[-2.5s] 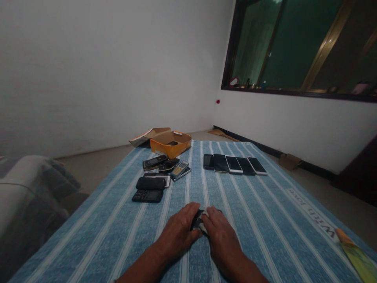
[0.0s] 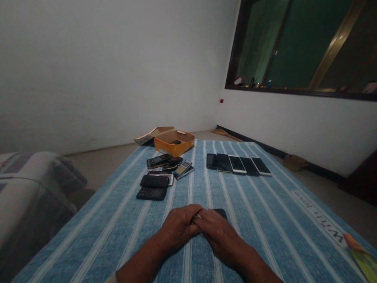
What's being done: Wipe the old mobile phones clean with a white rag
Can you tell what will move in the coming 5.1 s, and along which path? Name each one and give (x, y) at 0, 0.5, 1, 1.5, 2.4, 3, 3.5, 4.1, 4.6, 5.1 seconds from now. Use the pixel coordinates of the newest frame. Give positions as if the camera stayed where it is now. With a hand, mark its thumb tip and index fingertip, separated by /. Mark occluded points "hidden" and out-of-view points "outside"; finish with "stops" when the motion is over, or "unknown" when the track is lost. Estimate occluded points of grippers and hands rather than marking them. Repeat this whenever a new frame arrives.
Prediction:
white rag: (198, 220) (199, 223) (199, 224) (198, 226) (200, 228) (198, 227) (198, 227) (205, 226) (210, 225) (209, 221)
left hand: (200, 226)/(202, 221) (197, 225)/(204, 217) (198, 223)/(196, 221) (196, 216)/(201, 218) (200, 221)/(199, 221) (195, 218)/(198, 223) (194, 238)/(202, 206) (192, 240)/(201, 202) (193, 238)/(202, 203) (201, 231)/(205, 202)
right hand: (201, 231)/(188, 225) (201, 231)/(191, 227) (202, 231)/(190, 223) (204, 232)/(192, 215) (208, 232)/(196, 211) (205, 232)/(193, 215) (203, 231)/(190, 222) (211, 230)/(200, 224) (214, 228)/(204, 223) (213, 226)/(205, 221)

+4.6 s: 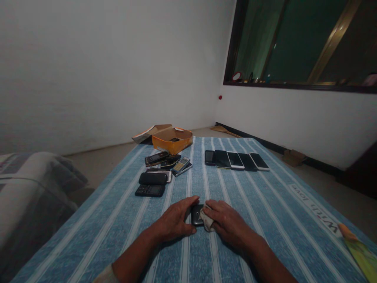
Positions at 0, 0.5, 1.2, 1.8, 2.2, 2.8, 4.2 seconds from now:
white rag: (207, 219) (206, 215) (207, 213) (206, 213) (209, 213) (211, 211) (208, 209)
black mobile phone: (206, 215) (206, 211) (207, 210) (208, 209) (209, 210) (211, 208) (208, 203)
left hand: (191, 232)/(199, 198) (198, 225)/(202, 197) (204, 221)/(205, 199) (206, 221)/(206, 201) (208, 222)/(207, 201) (208, 221)/(208, 203) (206, 220)/(205, 201)
right hand: (211, 222)/(201, 217) (210, 220)/(203, 215) (210, 219)/(203, 211) (208, 219)/(203, 211) (213, 217)/(206, 210) (215, 215)/(208, 208) (209, 215)/(204, 207)

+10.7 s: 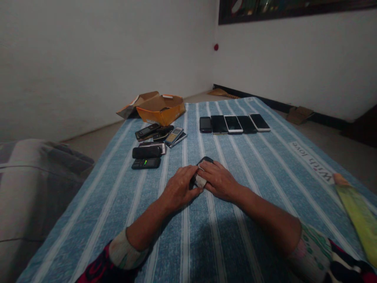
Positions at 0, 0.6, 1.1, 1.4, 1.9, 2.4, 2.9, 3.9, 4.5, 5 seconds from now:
white rag: (200, 179) (202, 181) (204, 183) (205, 182) (203, 181) (204, 185) (204, 189) stops
left hand: (200, 188)/(202, 170) (201, 189)/(202, 173) (203, 191)/(203, 175) (204, 191)/(203, 174) (205, 186)/(201, 171) (215, 184)/(210, 165) (218, 185)/(212, 167) (206, 167)/(200, 161) (203, 165)/(198, 166) (202, 166)/(197, 165)
right hand: (203, 182)/(195, 173) (201, 185)/(196, 176) (202, 188)/(196, 177) (204, 188)/(197, 176) (203, 190)/(196, 177) (207, 190)/(198, 182) (204, 191)/(200, 183) (203, 193)/(196, 180) (204, 194)/(198, 184) (207, 193)/(199, 185)

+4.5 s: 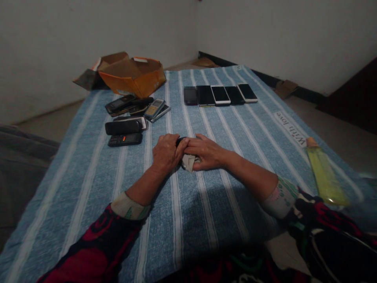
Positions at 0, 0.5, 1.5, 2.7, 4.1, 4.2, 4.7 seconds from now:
white rag: (189, 161) (190, 161) hidden (188, 158) (192, 154) stops
left hand: (187, 138)/(182, 141) (186, 140)/(182, 140) (196, 154)/(194, 144) (186, 151)/(184, 144) (189, 147)/(185, 145) stops

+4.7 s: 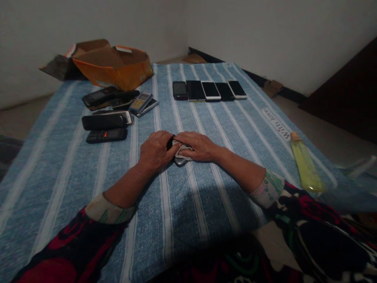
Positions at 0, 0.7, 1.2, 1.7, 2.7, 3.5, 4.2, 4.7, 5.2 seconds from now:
white rag: (183, 151) (183, 151) (179, 152) (174, 154) (174, 155) (175, 157) stops
left hand: (179, 143)/(174, 142) (179, 143)/(176, 141) (171, 141)/(170, 133) (166, 141)/(165, 130) (165, 142)/(166, 132) (167, 143)/(167, 133) stops
right hand: (178, 153)/(173, 144) (178, 153)/(172, 143) (173, 152)/(167, 143) (167, 155)/(164, 146) (167, 155)/(163, 145) (169, 158)/(163, 146) (173, 159)/(166, 147) (171, 165)/(166, 148) (169, 162)/(166, 146)

